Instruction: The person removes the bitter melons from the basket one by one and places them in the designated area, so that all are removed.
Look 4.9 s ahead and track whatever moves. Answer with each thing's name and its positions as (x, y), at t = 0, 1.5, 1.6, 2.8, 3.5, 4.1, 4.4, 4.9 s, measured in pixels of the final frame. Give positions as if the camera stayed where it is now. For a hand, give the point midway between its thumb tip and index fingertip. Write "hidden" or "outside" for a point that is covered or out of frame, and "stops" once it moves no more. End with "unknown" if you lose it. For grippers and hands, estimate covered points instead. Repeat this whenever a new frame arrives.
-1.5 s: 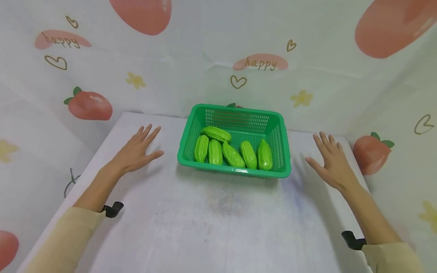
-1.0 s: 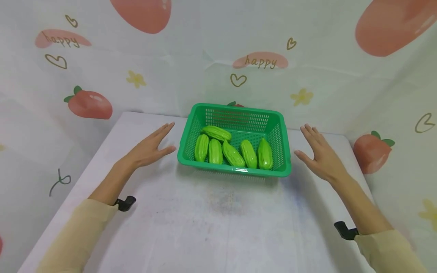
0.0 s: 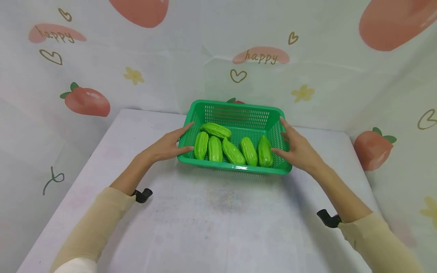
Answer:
green plastic basket: (235, 138) (230, 139) (230, 139) (229, 139) (229, 139) (223, 139) stops
green bitter melon: (265, 152) (259, 153) (258, 153) (251, 153) (252, 144) (257, 134) (264, 130) (280, 128)
left hand: (190, 135) (183, 139) (183, 139) (183, 138) (182, 138) (175, 137) stops
right hand: (275, 134) (253, 144) (252, 146) (246, 149) (247, 139) (252, 129) (261, 127) (277, 123)

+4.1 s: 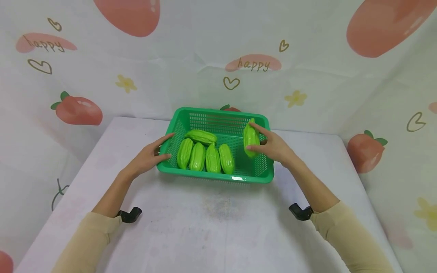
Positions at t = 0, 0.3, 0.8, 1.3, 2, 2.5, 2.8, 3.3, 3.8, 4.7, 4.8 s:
green bitter melon: (251, 140) (258, 136) (274, 134) (280, 131) (285, 134) (283, 138) (282, 141) (281, 140) (284, 140) (283, 144) (283, 144)
right hand: (247, 135) (255, 132) (271, 129) (278, 127) (283, 132) (282, 135) (282, 138) (282, 137) (286, 133) (285, 128) (284, 128)

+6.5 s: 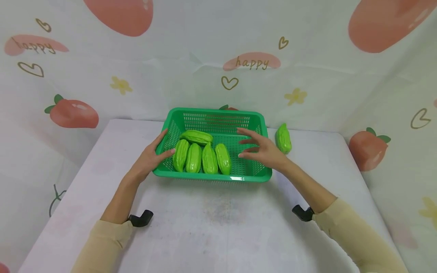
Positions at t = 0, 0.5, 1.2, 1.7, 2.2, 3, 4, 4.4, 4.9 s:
green bitter melon: (223, 159) (223, 159) (223, 159) (223, 158) (223, 158) (226, 153) (234, 140) (240, 136) (249, 132)
right hand: (236, 143) (228, 143) (218, 152) (215, 154) (215, 154) (220, 148) (229, 134) (235, 130) (247, 126)

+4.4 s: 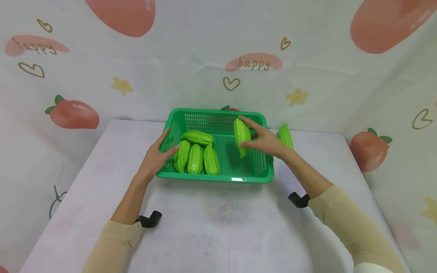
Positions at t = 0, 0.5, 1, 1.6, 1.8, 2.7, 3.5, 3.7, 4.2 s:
green bitter melon: (242, 136) (251, 132) (265, 129) (281, 128) (286, 129) (300, 132) (298, 137) (298, 138) (295, 140)
right hand: (237, 130) (249, 126) (263, 124) (280, 122) (286, 122) (301, 126) (301, 132) (301, 132) (298, 135)

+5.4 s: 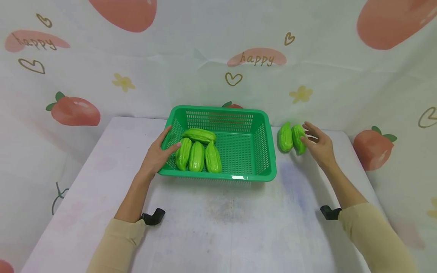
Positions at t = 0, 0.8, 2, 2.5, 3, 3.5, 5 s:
green bitter melon: (213, 158) (213, 158) (213, 158) (213, 158) (213, 158) (213, 158) (219, 150)
right hand: (303, 130) (280, 133) (245, 139) (230, 143) (217, 150) (209, 156) (215, 151)

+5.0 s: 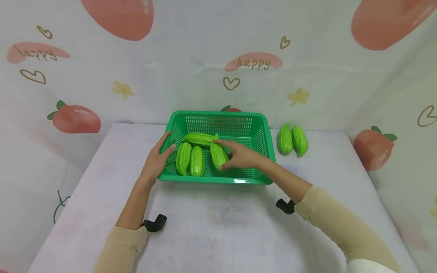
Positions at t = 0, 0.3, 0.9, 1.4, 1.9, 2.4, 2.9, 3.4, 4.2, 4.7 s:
green bitter melon: (218, 154) (223, 150) (235, 142) (249, 137) (260, 134) (279, 128) (294, 131) (304, 133) (315, 135) (317, 140)
right hand: (214, 155) (218, 152) (232, 144) (246, 138) (257, 134) (277, 128) (293, 129) (305, 131) (316, 132) (318, 138)

